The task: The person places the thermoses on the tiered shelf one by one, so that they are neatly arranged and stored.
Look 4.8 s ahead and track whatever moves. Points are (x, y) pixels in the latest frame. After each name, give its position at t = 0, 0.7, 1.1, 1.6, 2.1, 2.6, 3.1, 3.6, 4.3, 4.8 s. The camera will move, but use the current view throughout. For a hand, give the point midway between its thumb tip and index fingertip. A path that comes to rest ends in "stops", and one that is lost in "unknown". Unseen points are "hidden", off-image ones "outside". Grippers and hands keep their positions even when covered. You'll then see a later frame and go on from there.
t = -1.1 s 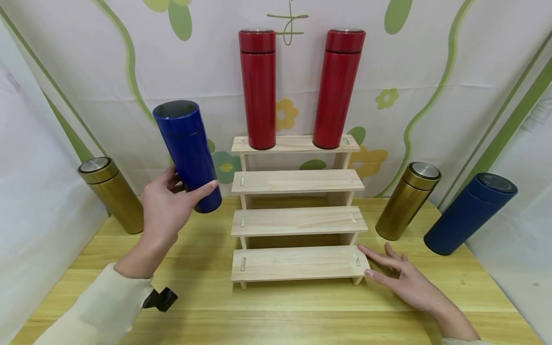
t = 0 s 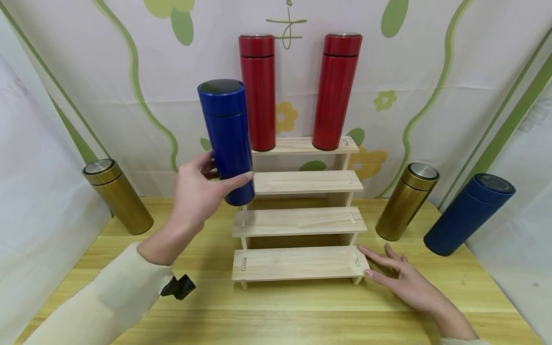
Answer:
glossy blue thermos: (229, 144) (257, 142) (276, 139) (304, 141) (324, 140) (331, 135) (341, 134) (345, 133) stops
left hand: (238, 161) (265, 158) (281, 153) (309, 155) (326, 152) (336, 146) (342, 146) (345, 147) (342, 150) (333, 155)

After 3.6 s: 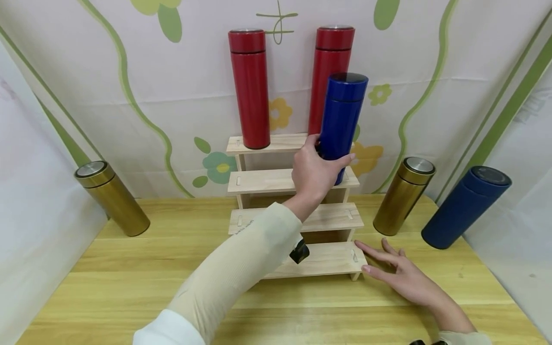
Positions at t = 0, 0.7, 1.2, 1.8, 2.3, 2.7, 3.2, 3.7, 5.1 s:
left hand: (340, 143) (337, 146) (328, 152) (249, 177) (155, 201) (121, 207) (105, 207) (105, 202) (116, 201)

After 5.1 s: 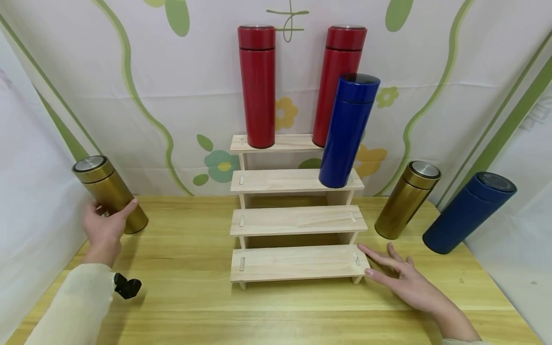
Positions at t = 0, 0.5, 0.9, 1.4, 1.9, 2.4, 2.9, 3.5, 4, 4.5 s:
gold thermos: (111, 194) (112, 194) (111, 194) (118, 181) (150, 164) (186, 155) (213, 143) (227, 130) (241, 127) (251, 128)
left hand: (115, 198) (118, 205) (117, 204) (131, 192) (162, 179) (195, 173) (217, 163) (235, 155) (247, 148) (255, 148)

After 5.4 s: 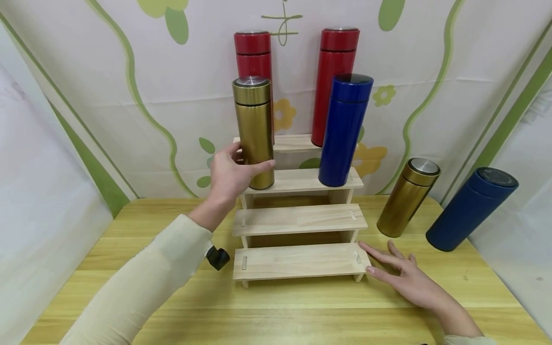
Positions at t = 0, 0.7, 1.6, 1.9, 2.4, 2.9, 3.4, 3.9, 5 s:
left hand: (261, 150) (261, 153) (230, 176) (223, 214) (244, 265) (248, 265) (240, 266) stops
right hand: (368, 257) (368, 258) (369, 258) (368, 258) (369, 258) (368, 257) (368, 257) (407, 228) (407, 213)

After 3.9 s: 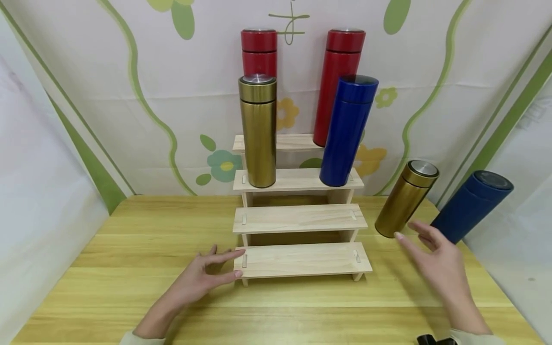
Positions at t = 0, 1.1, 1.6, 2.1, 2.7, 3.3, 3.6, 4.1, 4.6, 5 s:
gold thermos: (406, 198) (406, 199) (406, 199) (406, 198) (406, 198) (406, 198) (404, 198) (410, 189) (414, 184) (412, 182)
right hand: (406, 228) (405, 213) (405, 212) (405, 210) (405, 210) (402, 211) (399, 210) (399, 207) (404, 200) (402, 201)

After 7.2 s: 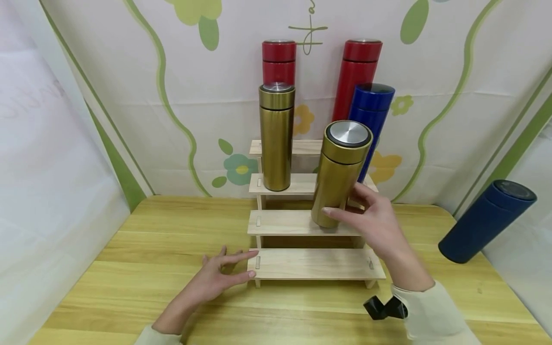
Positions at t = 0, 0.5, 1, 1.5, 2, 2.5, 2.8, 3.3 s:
gold thermos: (339, 174) (309, 178) (291, 178) (278, 181) stops
right hand: (330, 197) (305, 197) (287, 196) (275, 198) stops

